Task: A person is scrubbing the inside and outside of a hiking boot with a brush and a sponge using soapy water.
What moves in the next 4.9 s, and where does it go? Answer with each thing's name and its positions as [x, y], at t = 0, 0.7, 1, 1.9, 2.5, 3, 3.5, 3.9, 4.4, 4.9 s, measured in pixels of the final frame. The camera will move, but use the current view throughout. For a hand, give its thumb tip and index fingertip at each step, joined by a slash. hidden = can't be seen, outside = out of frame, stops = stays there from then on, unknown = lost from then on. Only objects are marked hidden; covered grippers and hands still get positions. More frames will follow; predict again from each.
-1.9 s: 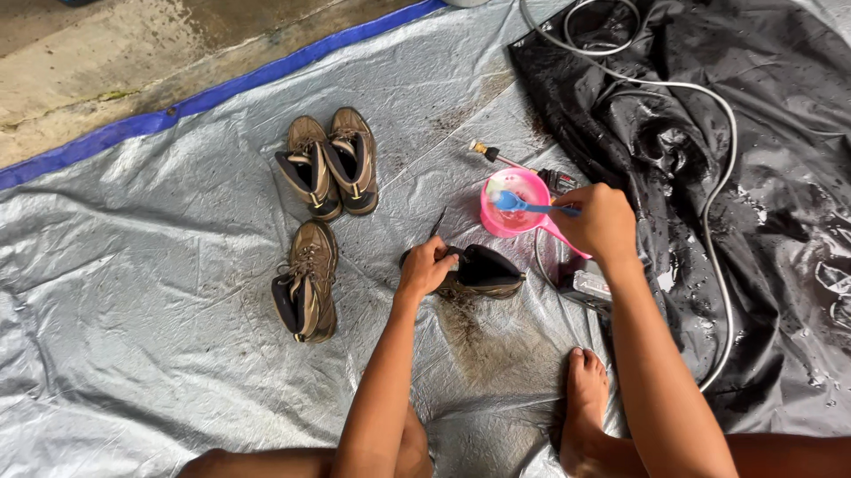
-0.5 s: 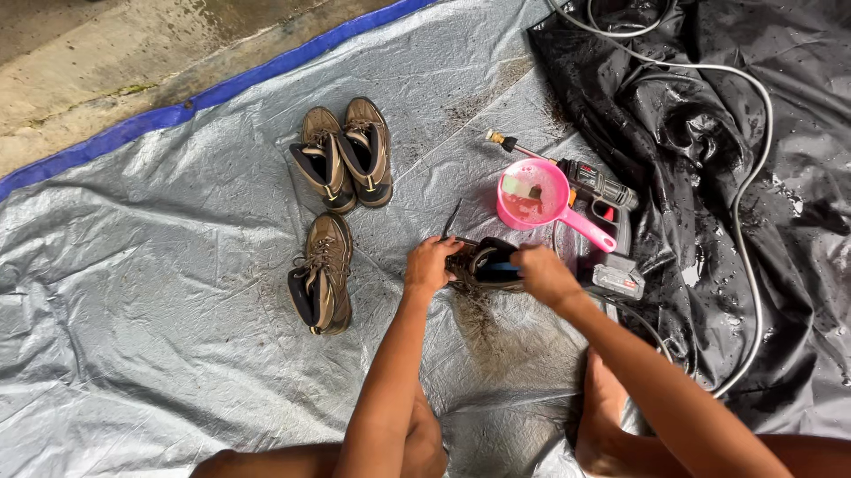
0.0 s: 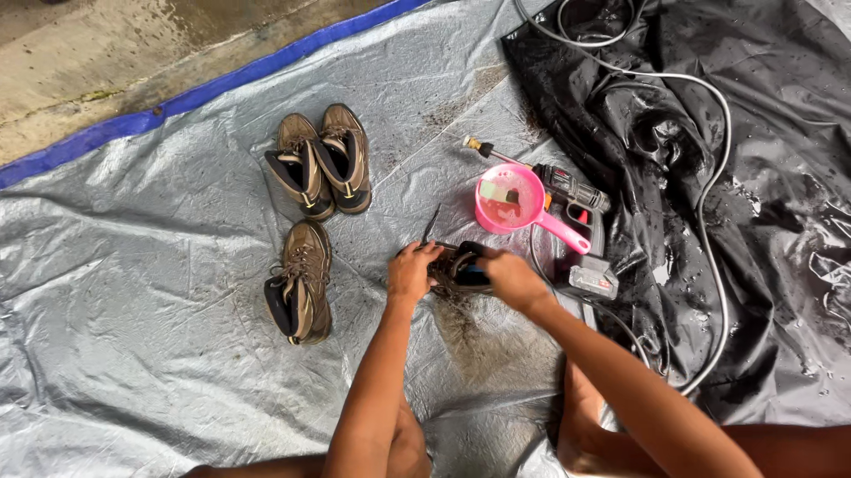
left hand: [435, 283]/[443, 248] [440, 283]/[444, 246] [437, 284]/[446, 247] [435, 282]/[442, 246] [438, 280]/[444, 243] [441, 281]/[445, 243] [439, 278]/[442, 241] [438, 282]/[444, 243] [437, 283]/[445, 246] [459, 291]/[463, 235]
right hand: [492, 277]/[480, 273] [490, 271]/[475, 267] [477, 276]/[463, 275] [486, 278]/[477, 275] [480, 272]/[472, 267] [479, 270]/[469, 266] [474, 270]/[463, 268] [519, 272]/[504, 269] [516, 262]/[512, 270] [523, 262]/[518, 268]

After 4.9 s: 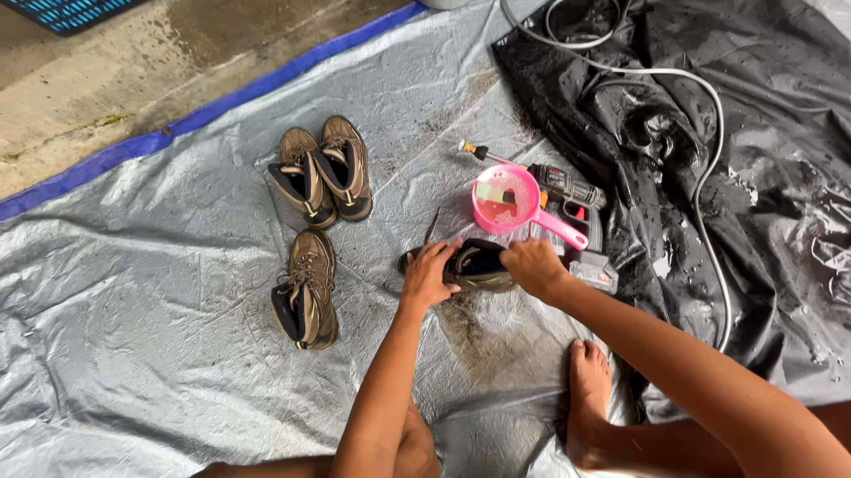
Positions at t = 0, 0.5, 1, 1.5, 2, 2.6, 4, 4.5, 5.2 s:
brown hiking boot: [463, 266] [458, 267] [440, 266] [439, 268] [444, 275] [444, 270] stops
blue scrub brush: [490, 265] [491, 263] [489, 273] [487, 282] [492, 281] [497, 280] [500, 294] [501, 294] [484, 313]
left hand: [460, 292]/[461, 237] [451, 280]/[454, 257] [438, 291]/[444, 279] [447, 282]/[446, 282] [450, 309]/[468, 268] [446, 294]/[458, 255] [458, 308]/[457, 248] stops
right hand: [520, 261]/[516, 267] [511, 265]/[500, 265] [504, 301]/[485, 283] [502, 307]/[485, 286] [491, 308]/[491, 307] [499, 294]/[498, 289] [512, 311]/[504, 295] [516, 314]/[508, 296] [494, 339]/[489, 321]

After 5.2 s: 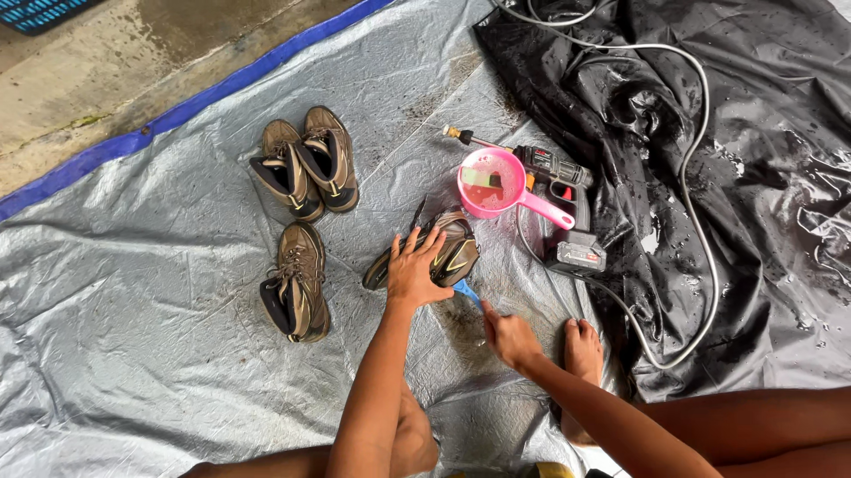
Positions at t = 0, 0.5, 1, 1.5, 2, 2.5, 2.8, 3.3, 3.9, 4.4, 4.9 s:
blue scrub brush: [475, 297] [475, 274] [474, 271] [479, 277] [482, 278] [480, 276] [480, 284] [481, 283] [475, 280] [471, 292] [473, 290]
right hand: [485, 322]/[480, 305] [472, 291]/[472, 280] [473, 286]/[473, 277] [484, 296]/[482, 282] [491, 298]/[485, 281] [487, 295]/[482, 277] [491, 302]/[485, 288] [489, 303]/[483, 286] [482, 295]/[479, 287] [479, 306]/[475, 293] [483, 307]/[477, 295]

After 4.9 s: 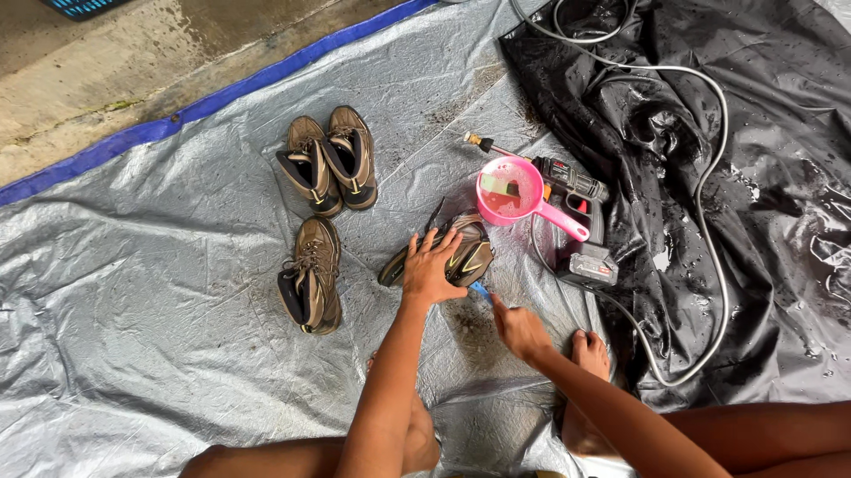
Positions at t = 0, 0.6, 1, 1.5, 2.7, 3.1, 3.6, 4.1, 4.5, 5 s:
brown hiking boot: [444, 255] [443, 253] [443, 255] [443, 253] [440, 250] [441, 254] [468, 214] [435, 230] [433, 247] [456, 262]
blue scrub brush: [485, 295] [488, 283] [487, 294] [494, 297] [518, 206] [521, 207] [507, 208] stops
left hand: [462, 291]/[461, 234] [463, 290]/[462, 233] [463, 291]/[462, 233] [463, 289]/[462, 232] [483, 278]/[474, 226] [492, 264]/[475, 202] [492, 237]/[443, 177] [440, 249]/[383, 206] [426, 276]/[374, 242] [435, 301]/[410, 250]
right hand: [495, 311]/[489, 300] [508, 307]/[497, 286] [507, 324]/[497, 298] [514, 326]/[504, 304] [530, 222]/[534, 224] [532, 220]/[531, 225] [517, 225]/[518, 227] stops

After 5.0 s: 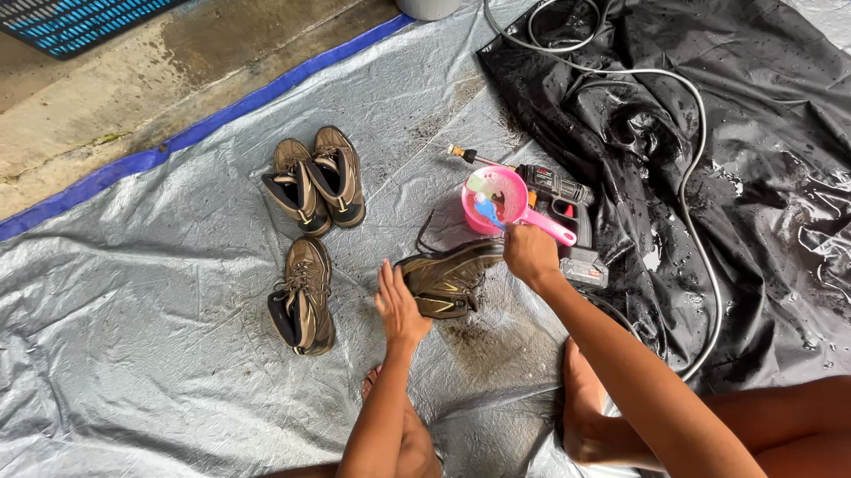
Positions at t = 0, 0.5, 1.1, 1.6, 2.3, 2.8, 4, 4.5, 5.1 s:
brown hiking boot: [445, 276] [454, 269] [459, 266] [458, 266] [459, 272] [442, 274] [440, 250] stops
blue scrub brush: [496, 220] [500, 221] [493, 270] [491, 332] [453, 322] [458, 299] [470, 294] [469, 305] [481, 288]
left hand: [427, 317]/[398, 266] [462, 318]/[464, 246] [457, 309]/[463, 254] [454, 307]/[466, 244] [458, 312]/[466, 248] [447, 325]/[435, 257] [465, 285]/[436, 230] stops
right hand: [507, 236]/[506, 237] [511, 238]/[508, 238] [506, 295]/[499, 281] [513, 361]/[506, 342] [462, 343]/[456, 328] [470, 316]/[461, 301] [478, 315]/[467, 299] [479, 317]/[475, 309] [497, 304]/[491, 298]

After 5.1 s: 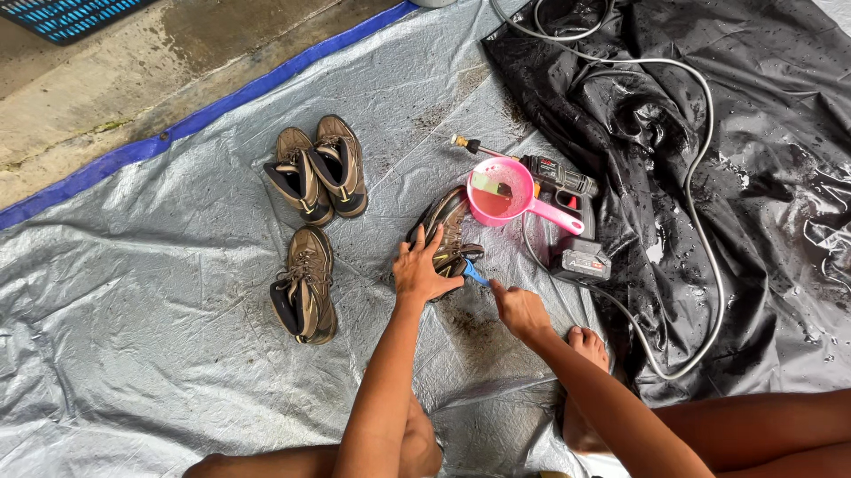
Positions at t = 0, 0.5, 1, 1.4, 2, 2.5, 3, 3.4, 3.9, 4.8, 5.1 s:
blue scrub brush: [481, 279] [482, 282] [465, 312] [461, 312] [456, 303] [456, 296] [465, 289] [465, 293] [457, 301] [455, 297] [453, 295]
right hand: [497, 295]/[491, 289] [498, 305]/[494, 295] [476, 319]/[480, 351] [467, 335]/[464, 331] [464, 321]/[463, 322] [466, 317]/[465, 311] [483, 315]/[467, 288] [489, 316]/[472, 290] [471, 327]/[463, 300] [489, 319]/[463, 297] [474, 313]/[460, 298]

